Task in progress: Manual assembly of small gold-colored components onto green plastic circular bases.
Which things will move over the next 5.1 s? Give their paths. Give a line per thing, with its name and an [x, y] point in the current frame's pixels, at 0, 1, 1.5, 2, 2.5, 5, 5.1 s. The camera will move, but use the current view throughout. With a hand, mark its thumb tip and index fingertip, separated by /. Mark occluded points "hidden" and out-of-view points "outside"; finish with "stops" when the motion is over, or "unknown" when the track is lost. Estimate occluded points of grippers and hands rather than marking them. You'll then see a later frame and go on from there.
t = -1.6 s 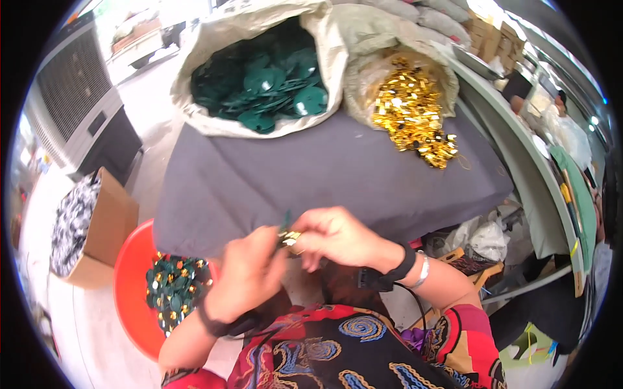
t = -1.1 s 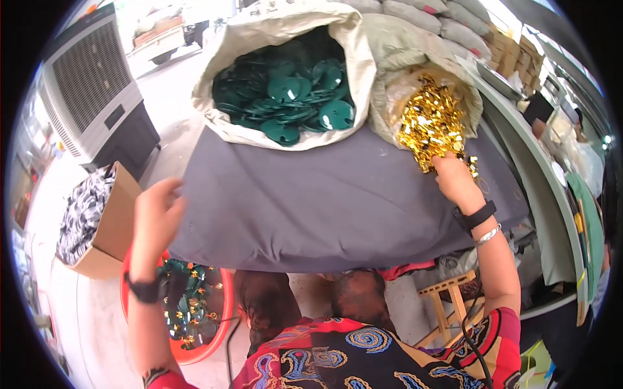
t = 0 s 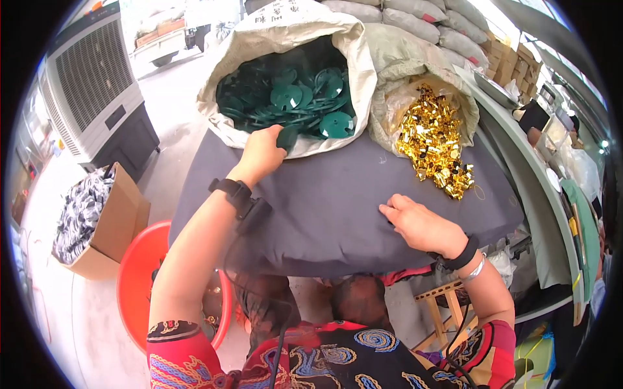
green plastic disc: [287, 138] [326, 250] [320, 257] hidden hidden hidden hidden
small gold component: hidden [342, 253] [321, 264] hidden hidden hidden hidden
left hand: [279, 150]/[280, 130] [325, 261]/[323, 250] [296, 269]/[307, 249] [193, 198]/[193, 180] [280, 161]/[272, 150] [311, 207]/[309, 198] [313, 207]/[312, 198]
right hand: [400, 225]/[385, 210] [344, 261]/[342, 241] [320, 275]/[318, 259] [426, 181]/[424, 169] [407, 184]/[407, 171] [345, 215]/[339, 202] [347, 216]/[341, 203]

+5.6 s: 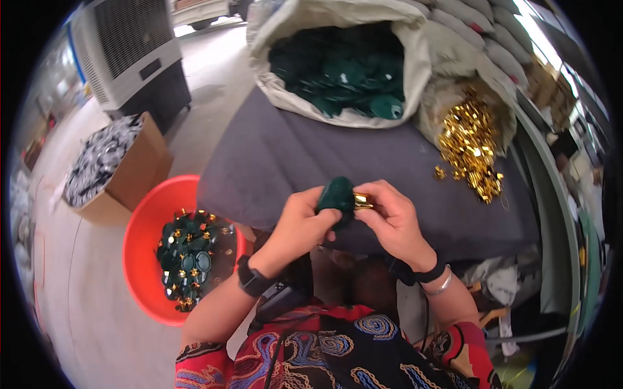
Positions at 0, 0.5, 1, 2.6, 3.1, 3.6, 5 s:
green plastic disc: [337, 199] [339, 210] [344, 214] hidden hidden hidden hidden
small gold component: [362, 201] [358, 217] [359, 223] hidden hidden hidden hidden
left hand: [338, 211]/[345, 203] [338, 225]/[341, 219] [340, 242]/[343, 225] [265, 170]/[263, 169] [264, 176]/[262, 170] [259, 186]/[255, 182] [269, 172]/[263, 177]
right hand: [359, 212]/[357, 193] [356, 230]/[357, 207] [351, 230]/[348, 224] [367, 153]/[360, 142] unknown

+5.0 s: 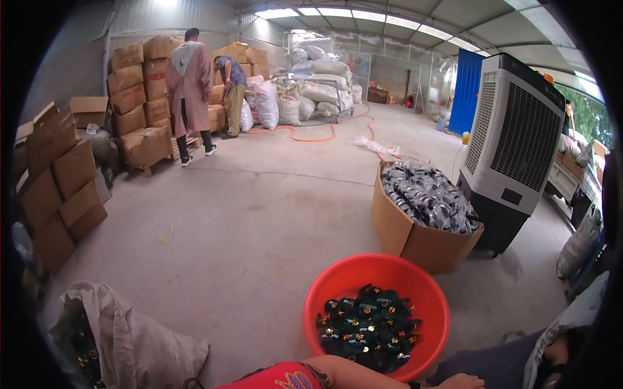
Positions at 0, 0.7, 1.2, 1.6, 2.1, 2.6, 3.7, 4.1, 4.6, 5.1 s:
left hand: outside outside outside outside outside/[474, 387] outside outside outside unknown
right hand: [546, 348]/[553, 343] [540, 361]/[548, 354] [536, 382]/[544, 375] unknown

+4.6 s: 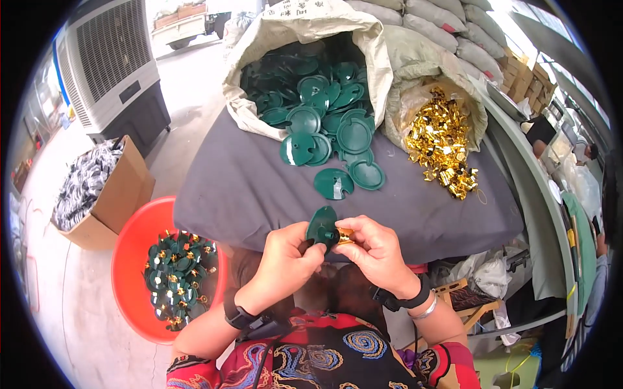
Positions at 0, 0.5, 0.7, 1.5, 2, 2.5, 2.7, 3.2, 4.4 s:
small gold component: [344, 234] [339, 245] [325, 242] hidden hidden hidden hidden hidden hidden
green plastic disc: [298, 149] [298, 149] [298, 149] [298, 149] [301, 147] [306, 152] [292, 186] [308, 229] [152, 228]
small gold component: hidden hidden hidden hidden hidden hidden hidden [332, 235] [160, 230]
left hand: [323, 246]/[329, 237] [326, 261]/[331, 243] [311, 260]/[316, 249] [258, 168]/[255, 152] [297, 162]/[285, 152] [300, 171]/[300, 169] [291, 196]/[294, 195] [312, 244]/[317, 235] [159, 240]/[170, 222]
right hand: [339, 247]/[338, 225] [338, 252]/[337, 233] [319, 248]/[315, 243] [396, 190]/[402, 181] [423, 178]/[425, 175] [413, 192]/[408, 182] [416, 200]/[412, 187] [331, 247]/[333, 225] [402, 200]/[405, 183]

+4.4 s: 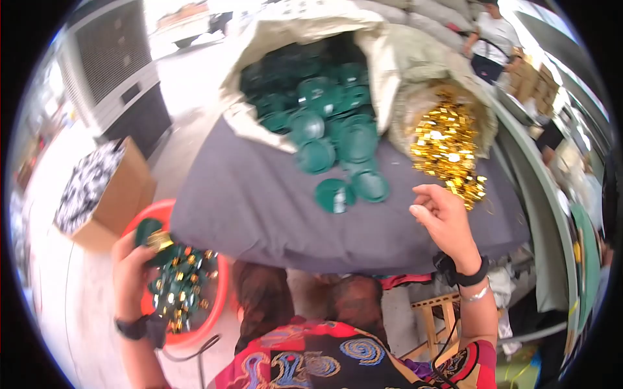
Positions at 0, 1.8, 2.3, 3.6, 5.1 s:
green plastic disc: [151, 240] [392, 254] hidden hidden hidden
small gold component: [160, 240] [395, 252] hidden hidden hidden
green plastic disc: [335, 195] [335, 195] [335, 195] [343, 191] [331, 222]
left hand: [159, 250]/[170, 231] [372, 266]/[397, 247] [377, 254]/[396, 232] [341, 201]/[343, 179] [333, 232]/[340, 222]
right hand: [410, 214]/[414, 196] [391, 255]/[384, 261] unknown

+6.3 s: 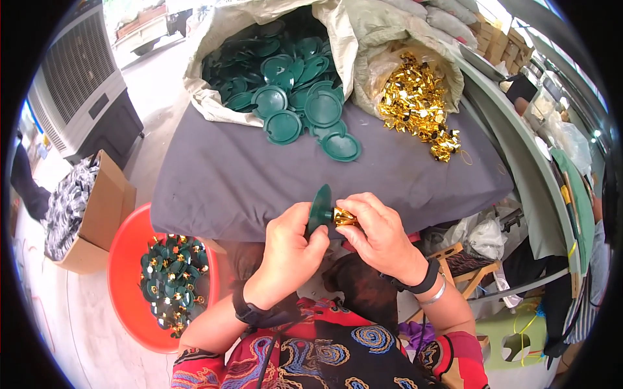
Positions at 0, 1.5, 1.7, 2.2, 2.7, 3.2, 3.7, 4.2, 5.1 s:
green plastic disc: [320, 210] [307, 217] [306, 216] [288, 211] [294, 177] stops
small gold component: [344, 216] [319, 232] [320, 234] [300, 222] [290, 167] stops
green plastic disc: [341, 147] [341, 147] [341, 147] [341, 147] [341, 147] [346, 142] [341, 200] [337, 215] [320, 209]
small gold component: hidden hidden hidden [352, 214] [395, 194] [395, 192] [379, 206] [355, 225] [331, 210]
left hand: [321, 229]/[321, 216] [307, 239]/[313, 218] [307, 243]/[313, 224] [291, 231]/[294, 212] [271, 173]/[277, 154] [332, 154]/[334, 149] [339, 208]/[343, 211] [339, 235]/[343, 225] [321, 228]/[324, 212]
right hand: [342, 228]/[343, 203] [315, 248]/[322, 223] [316, 246]/[324, 228] [356, 213]/[352, 214] [390, 196]/[392, 184] [395, 196]/[393, 180] [376, 215]/[373, 195] [355, 232]/[355, 207] [332, 210]/[328, 210]

